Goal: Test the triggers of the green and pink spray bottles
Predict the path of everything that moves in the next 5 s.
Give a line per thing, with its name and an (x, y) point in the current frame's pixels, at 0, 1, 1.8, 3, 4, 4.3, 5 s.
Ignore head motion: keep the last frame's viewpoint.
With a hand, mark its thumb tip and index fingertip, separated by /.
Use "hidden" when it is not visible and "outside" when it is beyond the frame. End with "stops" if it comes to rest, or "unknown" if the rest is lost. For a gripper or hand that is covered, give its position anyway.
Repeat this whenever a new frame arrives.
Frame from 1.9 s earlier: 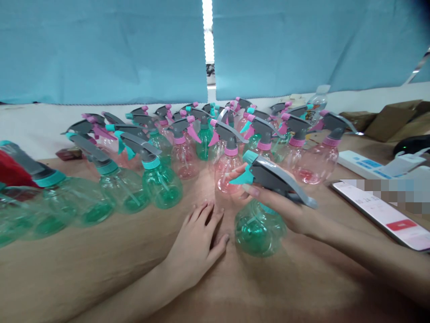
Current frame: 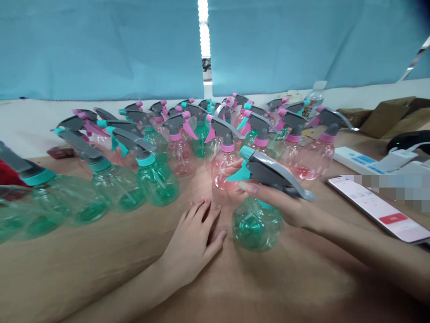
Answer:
right hand: (242, 189)/(232, 173) (241, 190)/(225, 181) (243, 186)/(241, 191) (241, 189)/(232, 194) (240, 191)/(234, 199) (239, 187)/(235, 200) (241, 188)/(247, 201)

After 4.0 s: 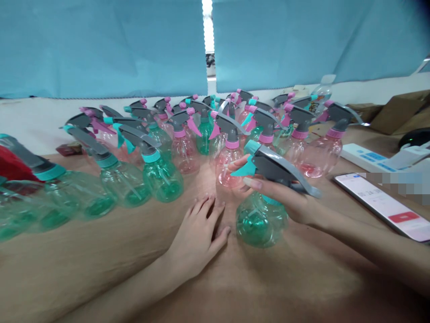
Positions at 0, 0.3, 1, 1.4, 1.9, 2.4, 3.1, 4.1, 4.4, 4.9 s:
right hand: (245, 186)/(239, 194) (244, 182)/(240, 195) (246, 183)/(252, 197) (245, 182)/(252, 195) (244, 183)/(252, 198) (245, 182)/(237, 188) (245, 181)/(239, 189) (246, 183)/(245, 194) (246, 180)/(239, 185) (247, 179)/(234, 177)

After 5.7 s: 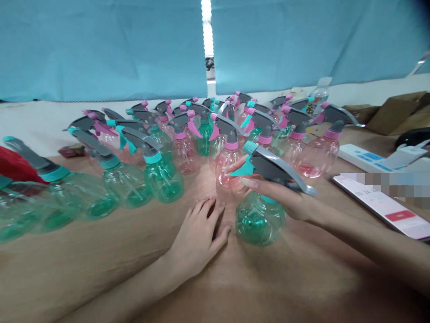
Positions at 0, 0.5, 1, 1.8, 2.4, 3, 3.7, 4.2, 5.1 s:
green spray bottle with teal trigger: (262, 203) (262, 204) (239, 200) (195, 168) (196, 165) stops
pink spray bottle with pink trigger: (230, 155) (230, 155) (230, 155) (230, 155) (230, 155) (230, 158) (255, 198) (294, 224) (282, 196)
left hand: (227, 227)/(226, 206) (227, 227)/(226, 207) (213, 229)/(217, 218) (194, 237)/(201, 228) (195, 236)/(201, 228) (194, 235)/(201, 226) (243, 237)/(226, 195) (293, 262)/(271, 195) (233, 231)/(238, 204)
right hand: (245, 184)/(233, 191) (245, 185)/(235, 177) (216, 181)/(233, 187) (173, 143)/(187, 152) (184, 160)/(197, 129) (230, 157)/(239, 141) (242, 201)/(252, 187) (269, 213)/(274, 190) (256, 179)/(273, 181)

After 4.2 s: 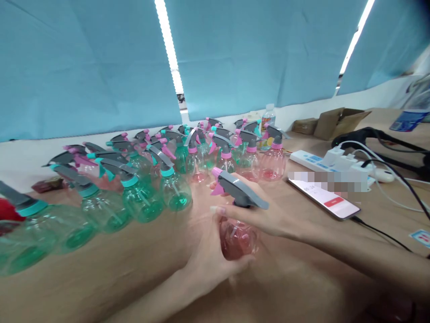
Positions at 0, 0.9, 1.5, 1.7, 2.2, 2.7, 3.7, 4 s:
pink spray bottle with pink trigger: (238, 221) (225, 202) (227, 204) (227, 204) (229, 205) (230, 205) (229, 204) (227, 203)
left hand: (253, 256)/(231, 202) (208, 240)/(211, 215) (210, 240)/(212, 222) stops
right hand: (215, 214)/(223, 197) (210, 190)/(222, 190) (211, 191)/(219, 193) (209, 194)/(216, 190) (212, 194)/(221, 193) (215, 197)/(212, 193) (213, 197)/(211, 190) (215, 193)/(216, 191)

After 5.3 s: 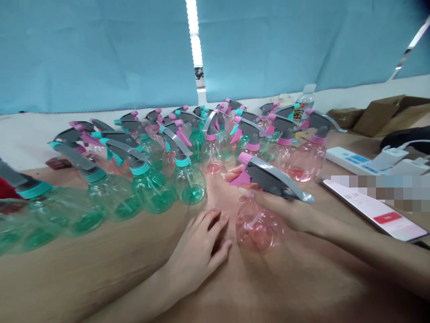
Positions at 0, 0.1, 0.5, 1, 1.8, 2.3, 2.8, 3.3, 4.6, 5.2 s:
right hand: (242, 194)/(231, 177) (241, 194)/(233, 180) (241, 194)/(237, 186) (241, 193)/(246, 190) (242, 191)/(247, 190) (243, 190)/(249, 196) (244, 186)/(265, 193) (243, 191)/(251, 192) (242, 191)/(236, 179) (240, 194)/(246, 187)

